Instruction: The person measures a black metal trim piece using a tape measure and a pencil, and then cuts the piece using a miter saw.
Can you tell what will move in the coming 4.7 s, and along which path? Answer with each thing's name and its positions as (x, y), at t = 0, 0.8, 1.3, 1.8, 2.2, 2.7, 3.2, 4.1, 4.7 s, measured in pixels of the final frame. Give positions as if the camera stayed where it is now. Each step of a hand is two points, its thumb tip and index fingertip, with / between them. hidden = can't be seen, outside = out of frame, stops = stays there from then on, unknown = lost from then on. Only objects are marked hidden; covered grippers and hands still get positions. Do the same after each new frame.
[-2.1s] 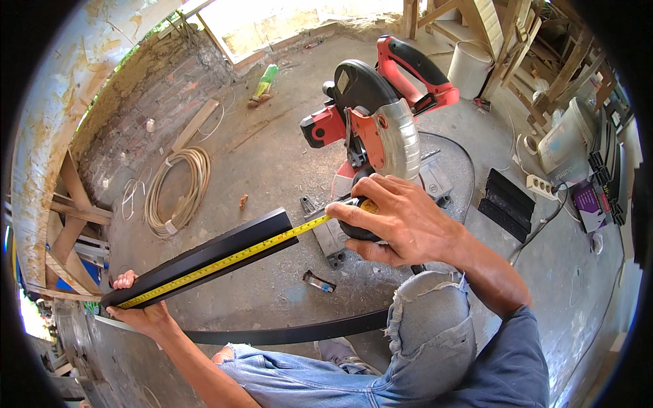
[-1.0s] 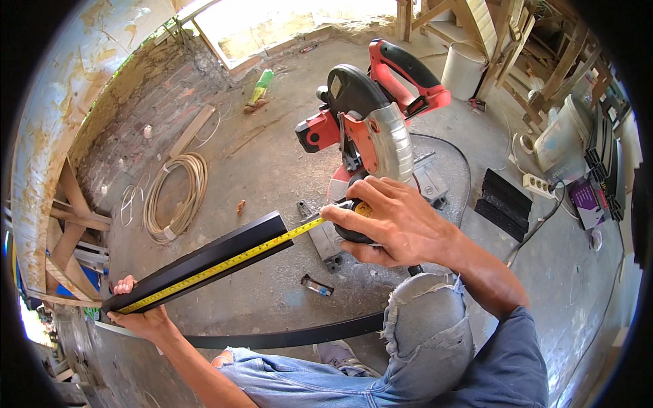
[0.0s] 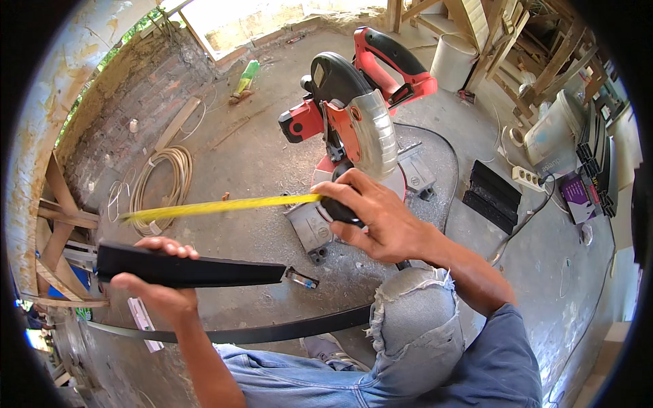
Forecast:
short black metal trim piece: (189, 270) (251, 283) (260, 287) (272, 284) stops
long black metal trim piece: (255, 335) (255, 335) (255, 335) (301, 317) (292, 314) (327, 233) (338, 210) (335, 202) (335, 201)
tape measure with yellow blade: (342, 206) (462, 274) (458, 277) stops
left hand: (112, 287)/(155, 243) (182, 282)/(190, 282) (207, 302)/(210, 301) (181, 324)/(176, 338) (174, 332)/(178, 326) (221, 280)/(223, 277) (265, 249)/(269, 247) (281, 241)/(281, 248) (280, 240)/(281, 254)
right hand: (339, 231)/(321, 189) (457, 280)/(459, 263) (445, 279)/(449, 258) (394, 310)/(389, 300) (397, 290)/(393, 278) (460, 160)/(465, 166) (462, 140)/(465, 149) (463, 134)/(464, 144) (454, 134)/(460, 144)

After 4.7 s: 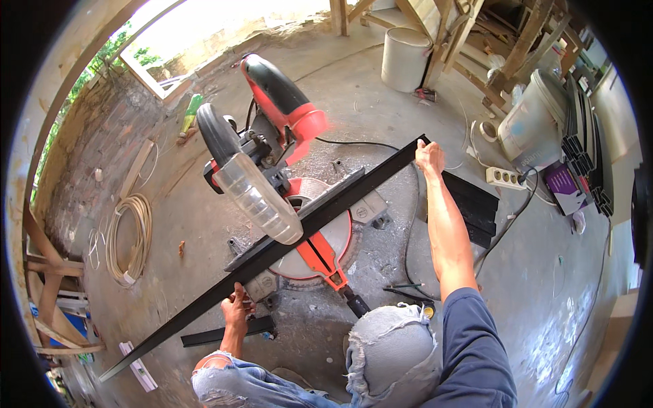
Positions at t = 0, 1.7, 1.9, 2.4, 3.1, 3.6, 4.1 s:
tape measure with yellow blade: (428, 309) (254, 272) (238, 279) (247, 283) (256, 283) stops
dark green pencil: (405, 286) (405, 286) (405, 286) (405, 286) (401, 278) (337, 211) (336, 212)
left hand: (234, 287)/(240, 297) (266, 271)/(260, 267) (248, 277)/(245, 277) (254, 280)/(250, 275) (261, 280)/(254, 269) stops
right hand: (414, 140)/(423, 150) (403, 182)/(401, 184) (432, 143)/(432, 147) (427, 141)/(426, 145) (404, 281)/(398, 275) (337, 199)/(335, 201) (324, 222)/(322, 219)

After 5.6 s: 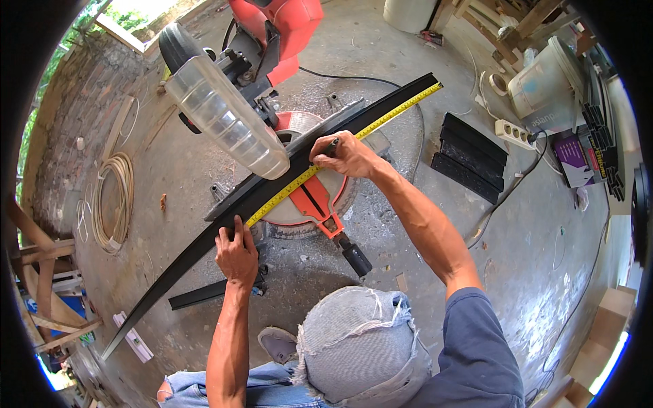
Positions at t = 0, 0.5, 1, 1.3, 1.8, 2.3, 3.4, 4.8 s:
long black metal trim piece: (254, 200) (254, 200) (254, 200) (254, 200) (254, 200) (238, 215) (246, 204) (235, 220)
tape measure with yellow blade: (240, 233) (242, 233) (247, 234) (270, 251) (288, 298) (350, 301) stops
dark green pencil: (330, 148) (328, 150) (407, 158) (417, 247) (388, 265) (380, 265) stops
left hand: (246, 231)/(238, 217) (245, 229)/(237, 217) (244, 229)/(237, 216) (267, 243)/(266, 238) (298, 295)/(289, 285) (239, 249)/(215, 232) (219, 249)/(209, 220) (272, 199)/(264, 181)
right hand: (315, 161)/(313, 159) (315, 161)/(312, 159) (402, 153)/(395, 151) (416, 244)/(408, 244) (382, 268)/(397, 272) (397, 102)/(391, 112) (371, 114)/(373, 123) (235, 7)/(258, 15)

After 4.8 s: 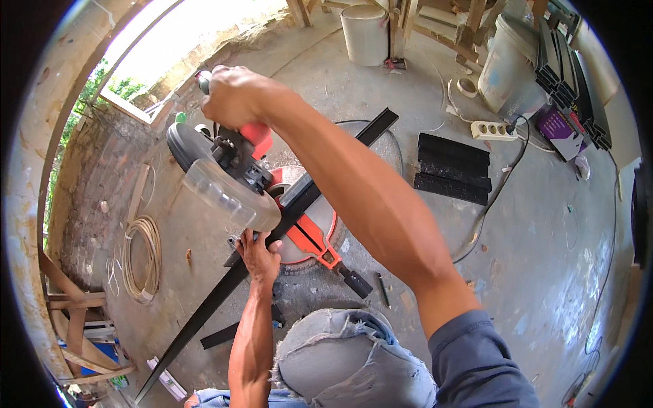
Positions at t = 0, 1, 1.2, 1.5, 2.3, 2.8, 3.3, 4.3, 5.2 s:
long black metal trim piece: (245, 264) hidden hidden hidden hidden hidden hidden (237, 280) (234, 284)
red and black miter saw: (227, 171) (266, 209) (264, 210) (263, 211) (264, 212) (265, 213) (268, 212) (272, 197) (272, 190)
right hand: (205, 106)/(225, 105) (314, 221)/(307, 170) (313, 224)/(308, 172) (313, 226)/(306, 176) (314, 224)/(306, 172) (317, 225)/(307, 175) (316, 224)/(312, 171) (316, 149)/(312, 181) (311, 125)/(313, 165)

